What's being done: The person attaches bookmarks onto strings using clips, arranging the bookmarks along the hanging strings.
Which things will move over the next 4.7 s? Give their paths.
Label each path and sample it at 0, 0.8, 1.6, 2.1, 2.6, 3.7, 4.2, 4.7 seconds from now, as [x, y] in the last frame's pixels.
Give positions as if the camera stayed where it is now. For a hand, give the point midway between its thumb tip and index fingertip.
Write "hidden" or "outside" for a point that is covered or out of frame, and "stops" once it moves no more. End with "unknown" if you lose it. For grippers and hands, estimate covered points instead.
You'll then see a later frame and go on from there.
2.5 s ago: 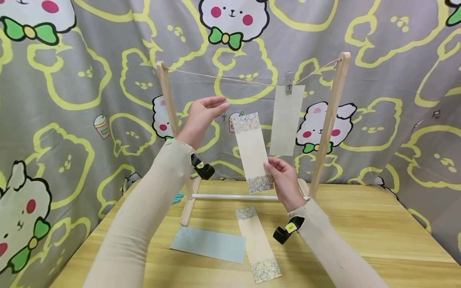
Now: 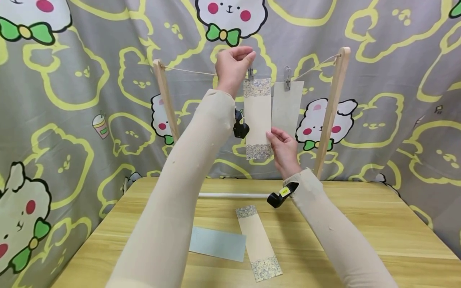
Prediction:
gray clip: [251, 74] [252, 82] [254, 86] stops
left hand: [255, 49] [259, 62] [261, 68] [260, 69] [256, 68] [219, 125] [192, 152] [170, 168]
right hand: [268, 129] [266, 132] [267, 133] [268, 134] [270, 136] [266, 187] [267, 207] [268, 221]

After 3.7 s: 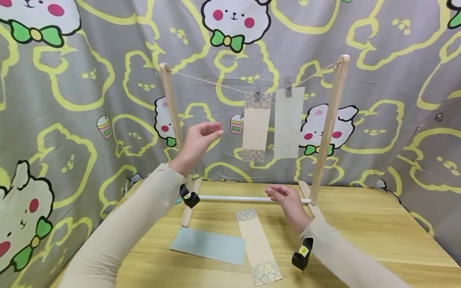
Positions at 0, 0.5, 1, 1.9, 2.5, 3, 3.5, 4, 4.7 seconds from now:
beige bookmark with patterned ends: [258, 246] [258, 246] [258, 246] [258, 246] [257, 245] [251, 245] [250, 244] [255, 241] [259, 234]
left hand: [222, 127] [194, 154] [173, 169] [166, 193] [167, 199] [167, 201] [167, 203] [169, 203] [165, 190]
right hand: [267, 190] [267, 210] [268, 224] [264, 240] [260, 245] [258, 245] [260, 248] [266, 242] [271, 235]

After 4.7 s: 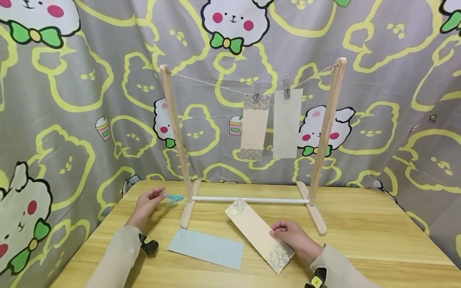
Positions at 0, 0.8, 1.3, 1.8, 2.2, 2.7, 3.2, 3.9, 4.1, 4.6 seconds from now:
beige bookmark with patterned ends: [259, 234] [250, 211] [245, 197] [237, 187] [235, 182] [232, 177] [231, 167] [230, 150] [230, 146] [231, 135]
turquoise clip: [174, 198] [181, 184] [193, 174] [195, 163] [199, 155] [202, 144] [208, 132] [212, 107] [215, 100] [219, 86]
left hand: [164, 191] [177, 174] [191, 163] [193, 150] [199, 142] [203, 130] [208, 117] [214, 91] [216, 83] [220, 66]
right hand: [271, 235] [264, 214] [258, 202] [252, 194] [249, 190] [245, 185] [243, 177] [241, 161] [242, 156] [241, 147]

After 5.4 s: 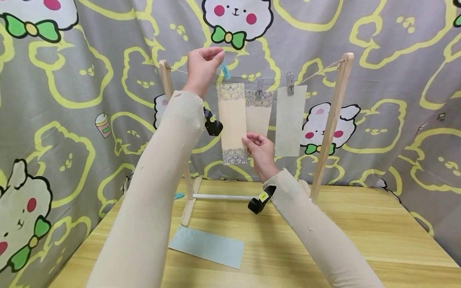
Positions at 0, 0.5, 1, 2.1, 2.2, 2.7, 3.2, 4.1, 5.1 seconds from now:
turquoise clip: [225, 71] [228, 77] [230, 85] stops
left hand: [225, 50] [228, 57] [232, 66] [232, 69] [229, 68] [209, 90] [185, 128] [169, 173] [167, 191]
right hand: [244, 136] [243, 135] [243, 137] [243, 143] [244, 144] [245, 154] [246, 171] [240, 215] [224, 241]

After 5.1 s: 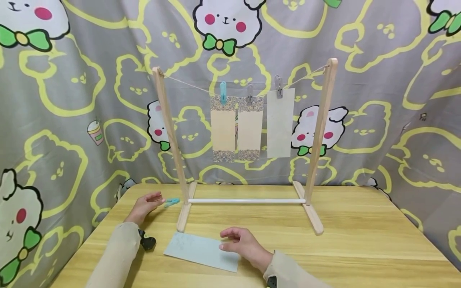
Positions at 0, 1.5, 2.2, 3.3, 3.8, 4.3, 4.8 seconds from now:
light blue bookmark: [202, 251] [201, 250] [201, 250] [205, 236] [211, 224] [213, 200] [217, 179]
turquoise clip: [172, 202] [172, 202] [170, 201] [163, 193] [165, 182] [170, 168] [182, 154]
left hand: [161, 197] [164, 204] [165, 203] [157, 187] [161, 174] [167, 158] [179, 144]
right hand: [220, 244] [217, 256] [217, 255] [226, 238] [229, 228] [232, 209] [233, 192]

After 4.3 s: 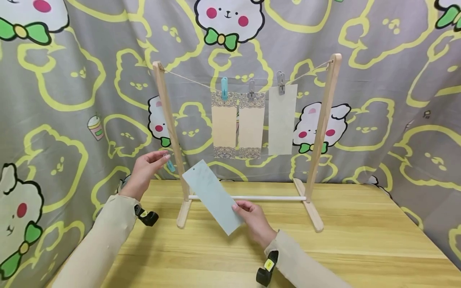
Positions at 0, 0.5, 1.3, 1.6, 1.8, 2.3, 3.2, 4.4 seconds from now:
light blue bookmark: [213, 197] [217, 176] [211, 154] [211, 145] [209, 140] [200, 129] [200, 121] [202, 122]
turquoise clip: [170, 165] [181, 151] [191, 110] [195, 97] [196, 92] [193, 79] [195, 71] [197, 83]
left hand: [167, 154] [180, 140] [189, 94] [194, 80] [195, 75] [192, 60] [195, 52] [198, 67]
right hand: [232, 207] [233, 189] [225, 170] [222, 163] [220, 159] [210, 149] [210, 141] [210, 143]

